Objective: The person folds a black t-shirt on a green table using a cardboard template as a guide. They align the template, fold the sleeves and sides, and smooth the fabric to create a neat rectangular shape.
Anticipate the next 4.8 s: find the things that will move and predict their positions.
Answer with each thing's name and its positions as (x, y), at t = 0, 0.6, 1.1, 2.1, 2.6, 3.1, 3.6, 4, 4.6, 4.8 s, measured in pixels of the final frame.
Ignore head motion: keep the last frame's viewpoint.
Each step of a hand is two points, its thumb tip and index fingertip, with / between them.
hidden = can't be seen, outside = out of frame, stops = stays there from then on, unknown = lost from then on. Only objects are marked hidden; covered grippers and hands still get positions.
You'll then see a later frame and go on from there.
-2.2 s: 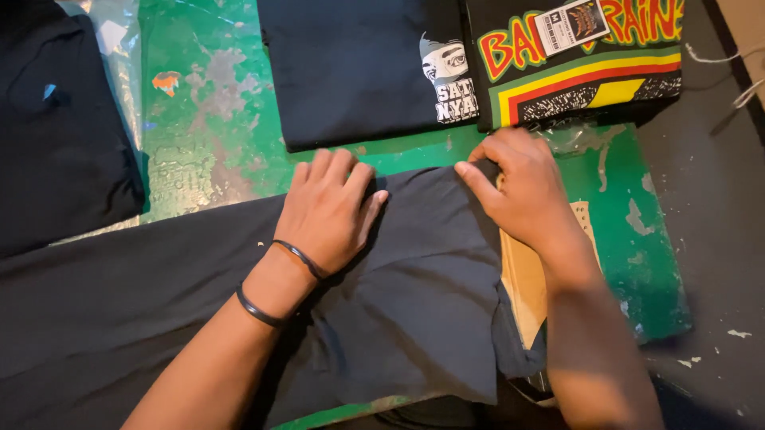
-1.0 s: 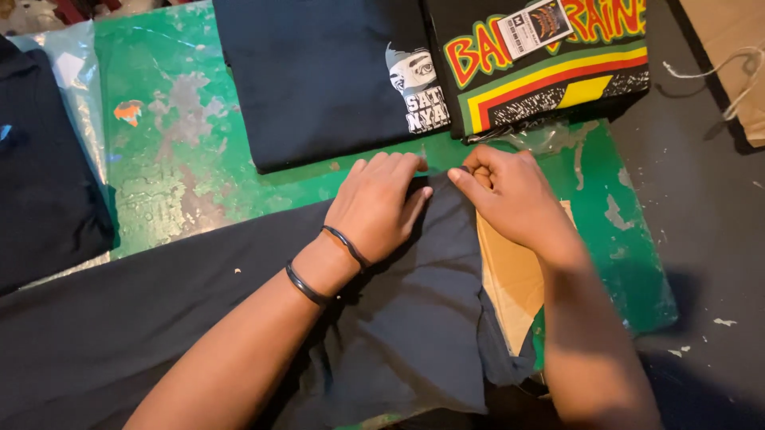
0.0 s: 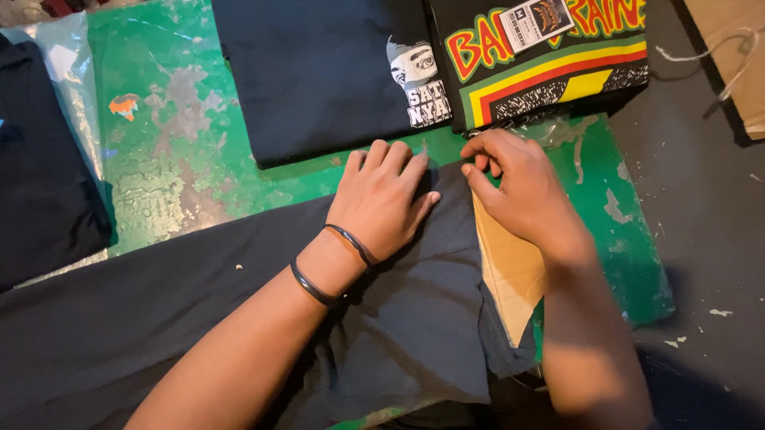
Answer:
plain black t-shirt: (191, 305) (198, 305) (166, 365) (166, 402) (152, 386) (171, 356) (172, 345) (176, 347) (167, 357) (171, 356)
left hand: (430, 201)/(425, 162) (441, 212)/(447, 167) (376, 304)/(383, 253) (313, 425)/(319, 419) (310, 297)/(300, 302) (310, 273)/(307, 236) (313, 274)/(311, 256) (307, 268)/(302, 230) (316, 269)/(288, 274) (303, 268)/(294, 268)
right hand: (465, 169)/(464, 155) (471, 179)/(472, 151) (491, 158)/(491, 149) (506, 389)/(473, 364) (463, 253)/(475, 251) (440, 236)/(433, 219) (449, 232)/(455, 228) (447, 222)/(446, 212) (434, 217)/(433, 198) (434, 214)/(437, 211)

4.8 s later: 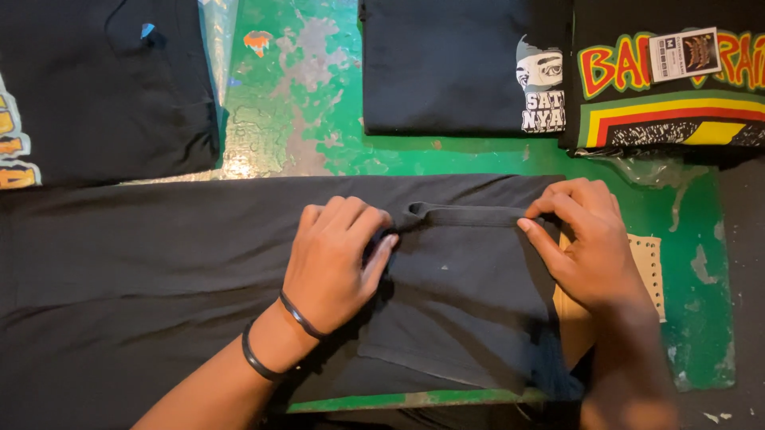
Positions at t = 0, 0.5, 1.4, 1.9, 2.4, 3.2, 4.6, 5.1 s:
plain black t-shirt: (263, 284) (263, 282) (257, 303) (245, 303) (260, 290) (304, 323) (356, 308) (374, 290)
cardboard folding template: (574, 311) (574, 311) (574, 311) (574, 311) (574, 311) (574, 311) (574, 311) (650, 292)
left hand: (391, 237)/(383, 235) (392, 237)/(369, 253) (278, 220)/(268, 216) (277, 225)/(271, 211) (282, 228)/(273, 215) (484, 321)/(488, 243) (540, 323)/(564, 255) (543, 320)/(565, 252)
right hand: (523, 221)/(528, 219) (527, 219)/(533, 212) (345, 235)/(342, 224) (317, 227)/(327, 226) outside (499, 319)/(519, 260) (646, 327)/(700, 283) (641, 303)/(704, 273)

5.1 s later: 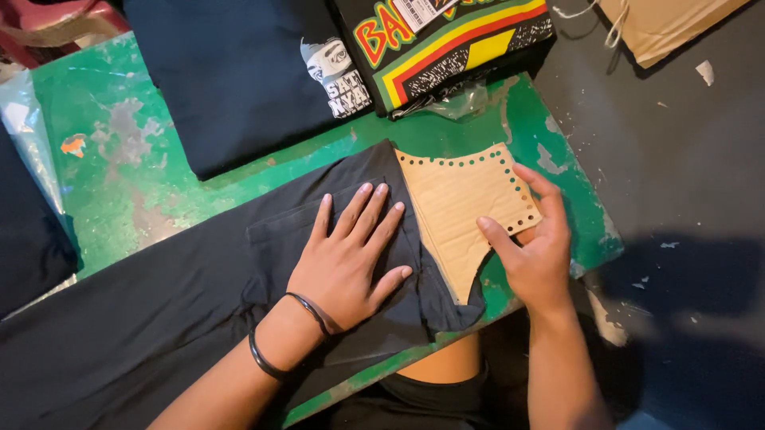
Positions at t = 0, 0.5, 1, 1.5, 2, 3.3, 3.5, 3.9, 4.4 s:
plain black t-shirt: (209, 317) (175, 348) (94, 406) (94, 406) (49, 405) (131, 362) (146, 362) (116, 378) (128, 365)
cardboard folding template: (460, 209) (407, 203) stops
left hand: (409, 271)/(401, 205) (409, 273)/(398, 206) (241, 369)/(193, 323) outside outside outside outside outside outside
right hand: (481, 218)/(515, 170) (484, 226)/(465, 188) (460, 227)/(459, 191) outside outside (11, 310)/outside outside outside outside

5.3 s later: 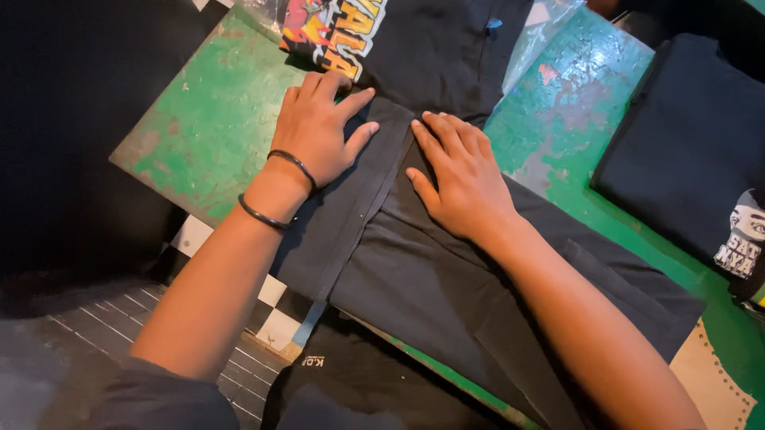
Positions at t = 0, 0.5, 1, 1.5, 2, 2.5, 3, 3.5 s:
plain black t-shirt: (472, 275) (471, 273) (475, 278) (491, 287) (507, 281) (490, 258) (512, 266) (516, 268)
cardboard folding template: (708, 388) (708, 388) (708, 388) (708, 388) (708, 388) (708, 388) (708, 388) (737, 426)
left hand: (374, 124)/(370, 92) (313, 238)/(334, 210) (310, 291)/(308, 289) (357, 228)/(362, 188) (380, 228)/(376, 191) (652, 373)/(685, 327) (664, 364)/(700, 322) (675, 365)/(710, 321)
right hand: (409, 171)/(415, 124) (345, 313)/(335, 285) (323, 301)/(326, 299) (391, 229)/(390, 192) (423, 298)/(412, 237) (711, 404)/outside outside outside

